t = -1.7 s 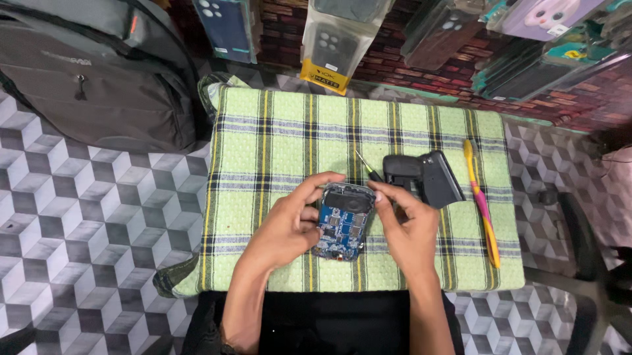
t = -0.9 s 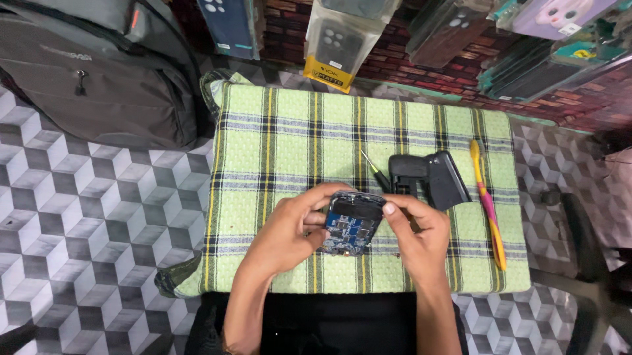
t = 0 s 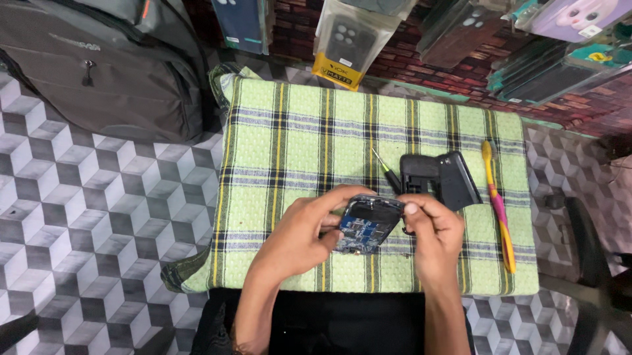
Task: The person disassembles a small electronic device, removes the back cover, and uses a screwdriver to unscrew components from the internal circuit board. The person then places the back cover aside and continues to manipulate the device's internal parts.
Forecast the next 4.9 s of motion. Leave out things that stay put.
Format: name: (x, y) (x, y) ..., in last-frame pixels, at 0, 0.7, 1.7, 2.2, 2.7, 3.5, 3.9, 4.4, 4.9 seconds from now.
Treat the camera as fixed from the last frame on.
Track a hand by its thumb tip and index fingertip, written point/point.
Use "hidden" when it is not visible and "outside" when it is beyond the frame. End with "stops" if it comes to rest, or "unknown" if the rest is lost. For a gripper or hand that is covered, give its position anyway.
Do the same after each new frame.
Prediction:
phone body with blue circuit board: (368, 225) (377, 230) (353, 212) (360, 214) (350, 204) (346, 199) (354, 204) stops
black phone back cover: (457, 180) (457, 180) (457, 181) (482, 185) (405, 202) (351, 201) (357, 200) stops
left hand: (336, 238)/(372, 194) (345, 242)/(383, 198) (333, 229)/(343, 169) (335, 229)/(350, 170) (331, 222)/(330, 165) (325, 219)/(331, 162) (330, 224)/(339, 167) (330, 221)/(342, 165) (336, 236)/(344, 161)
right hand: (408, 206)/(398, 198) (415, 210)/(406, 208) (445, 193)/(479, 171) (487, 190)/(508, 178) (420, 219)/(443, 195) (333, 227)/(351, 196) (336, 224)/(363, 192) stops

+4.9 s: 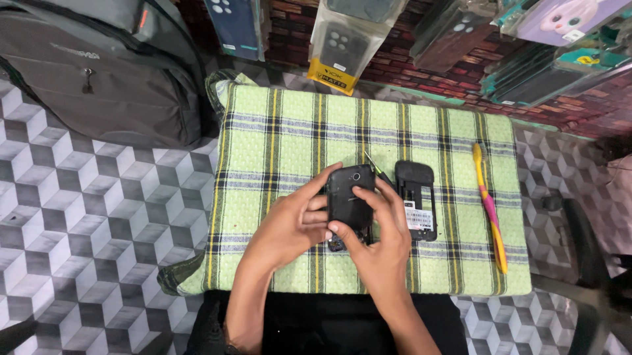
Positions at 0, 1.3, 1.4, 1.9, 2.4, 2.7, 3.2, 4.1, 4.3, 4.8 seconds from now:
phone body with blue circuit board: (349, 211) (351, 208) (353, 208) (354, 210) (348, 213) (346, 207) (362, 214) (358, 218) (356, 218) (361, 219)
black phone back cover: (351, 199) (356, 199) (357, 199) (358, 199) (348, 203) (345, 212) (362, 221) (362, 211) (358, 209) (366, 207)
left hand: (331, 238)/(337, 164) (332, 232)/(336, 170) (335, 232)/(337, 170) (337, 233)/(339, 170) (337, 210)/(331, 185) (337, 214)/(333, 193) (354, 222)/(353, 202) (348, 229)/(359, 170) (328, 247)/(346, 168) (335, 247)/(353, 169)
right hand: (330, 224)/(358, 190) (335, 221)/(387, 182) (334, 217)/(385, 179) (335, 221)/(383, 181) (325, 232)/(375, 184) (355, 222)/(359, 195) (375, 227)/(374, 202) (377, 196)/(388, 169) (368, 198)/(384, 167) (347, 211)/(392, 165)

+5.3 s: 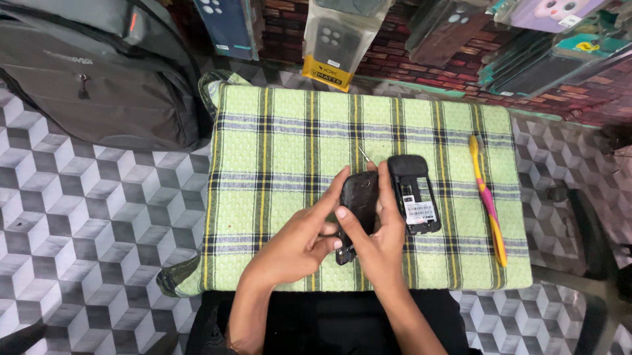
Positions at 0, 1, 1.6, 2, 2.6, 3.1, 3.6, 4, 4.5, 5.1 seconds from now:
phone body with blue circuit board: (355, 217) (358, 211) (340, 215) (343, 211) (353, 212) (355, 215) (371, 219) (376, 208) stops
black phone back cover: (359, 205) (360, 209) (343, 209) (345, 203) (358, 200) (380, 198) (393, 192) (409, 188) (412, 188) (414, 189)
left hand: (336, 245)/(347, 171) (353, 231)/(351, 185) (334, 204)/(331, 193) (335, 204)/(335, 174) (339, 245)/(350, 170) (334, 241)/(328, 161) (352, 251)/(349, 172) (357, 230)/(362, 187) (357, 225)/(366, 200) (358, 229)/(367, 196)
right hand: (342, 208)/(383, 164) (331, 218)/(396, 172) (327, 224)/(372, 169) (326, 226)/(369, 160) (341, 219)/(382, 156) (365, 212)/(398, 154) (374, 202)/(415, 155) (388, 196)/(439, 158) (392, 194)/(443, 158) (391, 195)/(446, 161)

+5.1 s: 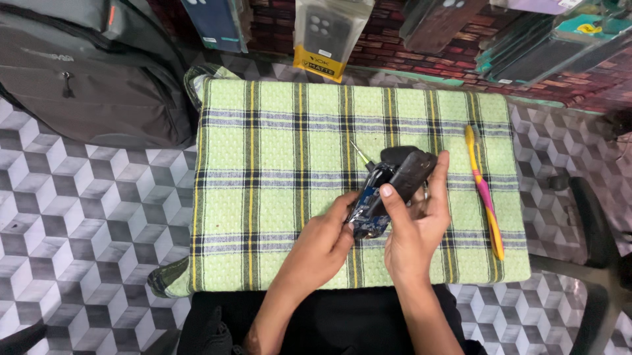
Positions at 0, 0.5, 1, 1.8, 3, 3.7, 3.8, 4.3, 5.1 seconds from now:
phone body with blue circuit board: (371, 204) (376, 201) (374, 201) (368, 205) (376, 205) (376, 203) (375, 203) (376, 199) (385, 189)
black phone back cover: (408, 182) (414, 183) (406, 184) (385, 184) (398, 181) (395, 181) (395, 180) (383, 179) (390, 182)
left hand: (351, 225)/(359, 191) (350, 218)/(358, 198) (353, 214)/(358, 209) (353, 209)/(359, 209) (353, 232)/(357, 199) (352, 222)/(362, 209) (351, 221)/(362, 207) (355, 214)/(363, 187) (358, 219)/(363, 185)
right hand: (384, 189)/(440, 153) (391, 189)/(446, 157) (380, 193)/(442, 154) (363, 196)/(414, 152) (381, 191)/(434, 156) (381, 193)/(436, 158) (380, 196)/(436, 158) (371, 199)/(420, 149) (371, 197)/(422, 148)

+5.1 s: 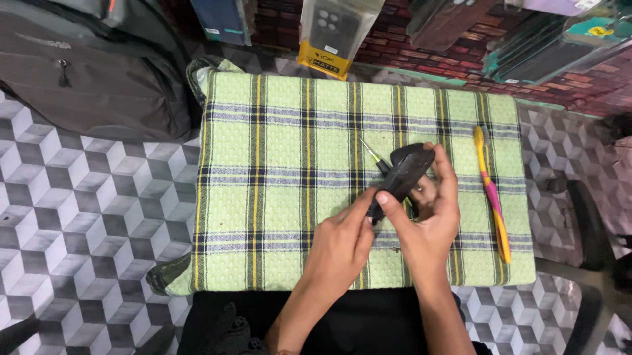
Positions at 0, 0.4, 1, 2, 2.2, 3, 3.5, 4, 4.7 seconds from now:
phone body with blue circuit board: (397, 187) (392, 186) (394, 185) (374, 189) (367, 187) (373, 211) (365, 211) (354, 198) (352, 196)
black phone back cover: (403, 180) (401, 182) (400, 181) (379, 186) (370, 184) (373, 218) (365, 217) (354, 205) (354, 198)
left hand: (369, 217)/(375, 182) (367, 216)/(373, 180) (370, 223)/(377, 178) (372, 216)/(358, 191) (354, 209)/(347, 187) (373, 221)/(367, 196) (348, 207)/(352, 195) (344, 201)/(340, 183) (347, 195)/(338, 166)
right hand: (382, 194)/(436, 147) (384, 195)/(434, 145) (382, 199)/(428, 144) (361, 206)/(410, 148) (373, 198)/(407, 153) (390, 221)/(386, 202) (394, 223)/(375, 199) (367, 207)/(368, 179) (363, 202)/(369, 187)

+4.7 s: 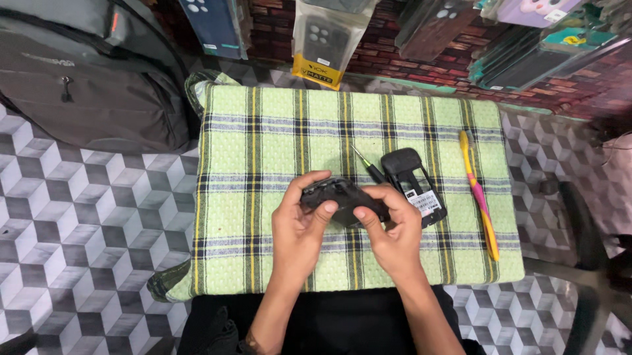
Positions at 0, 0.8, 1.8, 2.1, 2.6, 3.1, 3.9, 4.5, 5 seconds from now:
phone body with blue circuit board: (343, 202) (343, 205) (366, 218) (341, 201) (341, 198) (363, 212) (349, 225) (341, 222) (341, 223)
black phone back cover: (345, 204) (345, 210) (367, 223) (347, 203) (348, 200) (365, 216) (351, 215) (346, 211) (343, 211)
left hand: (337, 202)/(328, 174) (344, 210)/(339, 198) (362, 221)/(358, 206) (341, 203)/(333, 182) (334, 203)/(331, 180) (354, 221)/(355, 199) (333, 207)/(357, 175) (318, 196)/(344, 166) (308, 202)/(333, 161)
right hand: (354, 208)/(359, 193) (361, 217)/(357, 194) (369, 229)/(374, 200) (333, 228)/(367, 173) (332, 226)/(362, 160) (372, 216)/(371, 185) (360, 202)/(372, 175) (338, 229)/(357, 174) (336, 230)/(354, 176)

